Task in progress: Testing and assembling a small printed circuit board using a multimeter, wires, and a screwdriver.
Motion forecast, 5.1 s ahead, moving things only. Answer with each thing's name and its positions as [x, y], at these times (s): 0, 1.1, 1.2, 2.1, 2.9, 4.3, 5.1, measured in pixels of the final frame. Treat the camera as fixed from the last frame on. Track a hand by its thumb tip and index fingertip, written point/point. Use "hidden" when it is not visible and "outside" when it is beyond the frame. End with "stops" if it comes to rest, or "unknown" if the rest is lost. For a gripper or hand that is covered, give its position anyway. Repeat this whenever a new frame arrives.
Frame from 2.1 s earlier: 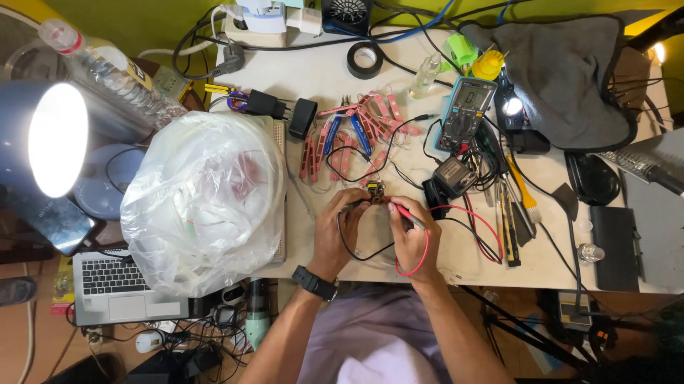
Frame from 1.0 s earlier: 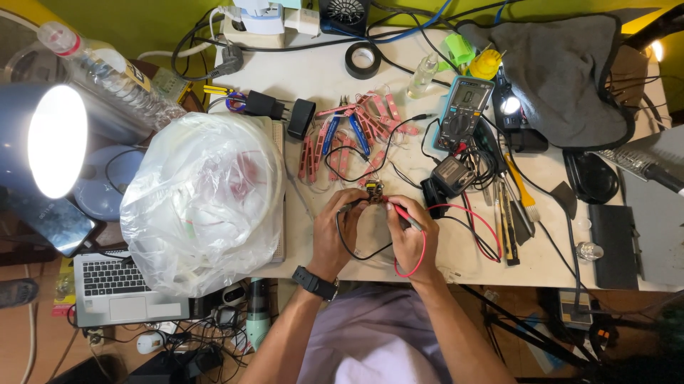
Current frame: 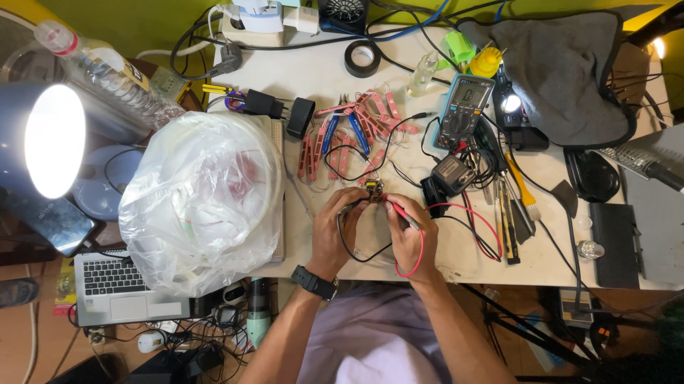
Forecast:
red multimeter probe: [404, 214] [401, 219] [401, 219] [379, 217] [382, 225] [355, 211] [356, 214]
black multimeter probe: [348, 208] [365, 222] [365, 223] hidden [389, 233] [394, 221] [393, 220]
left hand: [366, 200]/[370, 193] [371, 213]/[379, 203] [375, 212]/[378, 203] [367, 221]/[387, 201] [375, 217]/[379, 192] [364, 206]/[369, 198] [367, 208]/[375, 200]
right hand: [388, 204]/[386, 198] [385, 205]/[386, 201] [385, 204]/[386, 200] [375, 216]/[373, 198] [384, 222]/[379, 198] [381, 204]/[386, 206] [380, 207]/[384, 206]

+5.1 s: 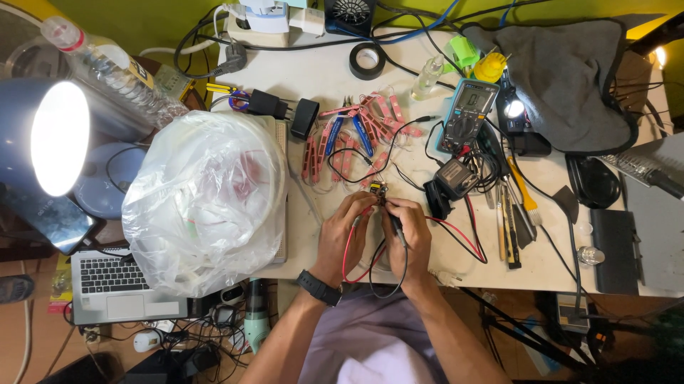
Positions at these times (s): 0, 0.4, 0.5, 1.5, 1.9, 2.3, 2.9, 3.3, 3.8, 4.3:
left hand: [371, 209]/[378, 202] [371, 210]/[379, 201] [371, 210]/[379, 201] [371, 210]/[377, 200] [371, 210]/[375, 201] [371, 210]/[376, 201] [371, 209]/[377, 200] [371, 210]/[377, 201] [371, 208]/[374, 199] [354, 205]/[358, 199]

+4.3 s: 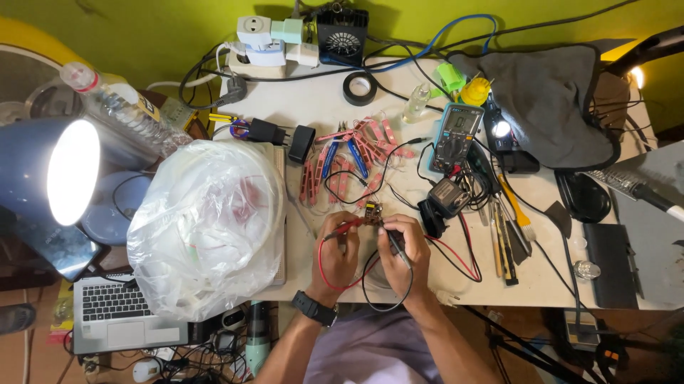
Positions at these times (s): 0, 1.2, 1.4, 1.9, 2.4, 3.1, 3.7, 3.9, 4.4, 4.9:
small circuit board with yellow transformer: [373, 212] [371, 216] [371, 214] [371, 214] [370, 213] [373, 215] [370, 222] [363, 226] [374, 228] [373, 231]
black multimeter probe: [395, 244] [505, 164] [502, 163] [449, 203] [398, 217] [408, 225] [400, 219] [403, 226] [414, 225] [408, 202]
right hand: [382, 226]/[385, 225] [494, 149]/[485, 139] [491, 147]/[482, 133] [494, 206]/[439, 172] [374, 217]/[380, 202] [378, 218]/[388, 210] [371, 222]/[379, 210] [387, 217]/[385, 208] [402, 210]/[391, 193] [386, 209]/[395, 202]

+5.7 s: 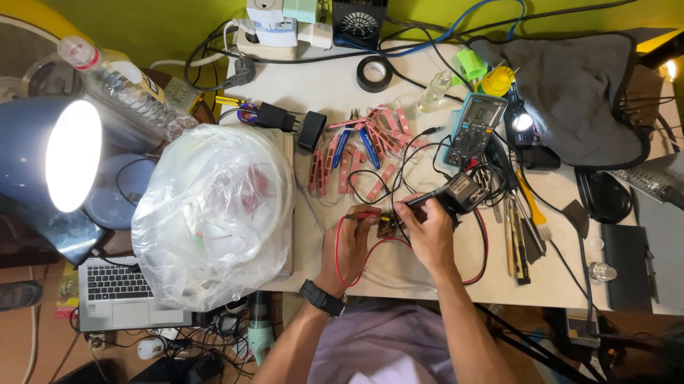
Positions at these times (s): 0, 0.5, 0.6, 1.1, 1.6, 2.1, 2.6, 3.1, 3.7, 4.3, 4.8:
red multimeter probe: [361, 215] [363, 216] [363, 216] [364, 217] [363, 217] [363, 219] [353, 217] [367, 238] [360, 248] [426, 217] [429, 207]
black multimeter probe: [421, 199] [421, 202] [421, 202] [422, 204] [423, 204] [423, 206] [415, 233] [421, 232] [369, 251] [349, 225] [355, 220]
left hand: [371, 216]/[376, 211] [372, 217]/[378, 211] [372, 218]/[378, 211] [374, 218]/[377, 212] [376, 218]/[379, 210] [377, 219]/[379, 213] [358, 218]/[368, 207] [375, 233]/[382, 221] [355, 247]/[370, 214] [363, 221]/[366, 207] [367, 221]/[373, 213]
right hand: [398, 205]/[406, 204] [398, 206]/[404, 206] [397, 205]/[404, 207] [397, 208]/[403, 207] [397, 208]/[403, 208] [396, 209]/[403, 208] [404, 214]/[402, 207] [415, 235]/[424, 216] [376, 252]/[370, 220] [443, 220]/[433, 210] [413, 212]/[424, 205]

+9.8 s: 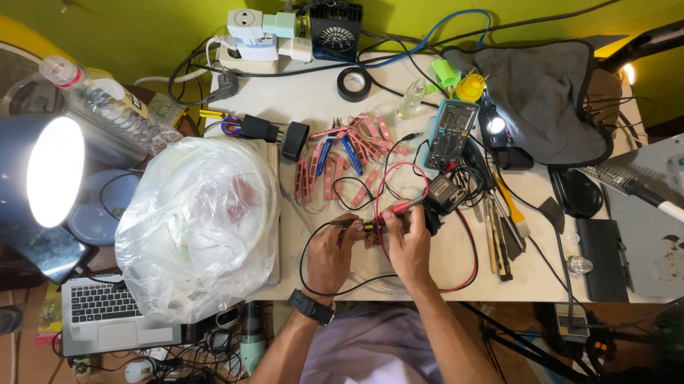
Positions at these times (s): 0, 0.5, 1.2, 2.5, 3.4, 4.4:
red multimeter probe: [400, 208] [414, 218] [422, 219] [411, 223] [410, 225] [416, 227]
left hand: [355, 226]/[358, 220] [352, 223]/[354, 218] [348, 226]/[355, 222] [346, 227]/[357, 220] [348, 224]/[356, 216] [355, 236]/[373, 236]
right hand: [388, 212]/[395, 205] [393, 210]/[404, 209] [418, 213]/[418, 211] [398, 218]/[393, 220] [395, 220]/[389, 220] [427, 225]/[418, 215]

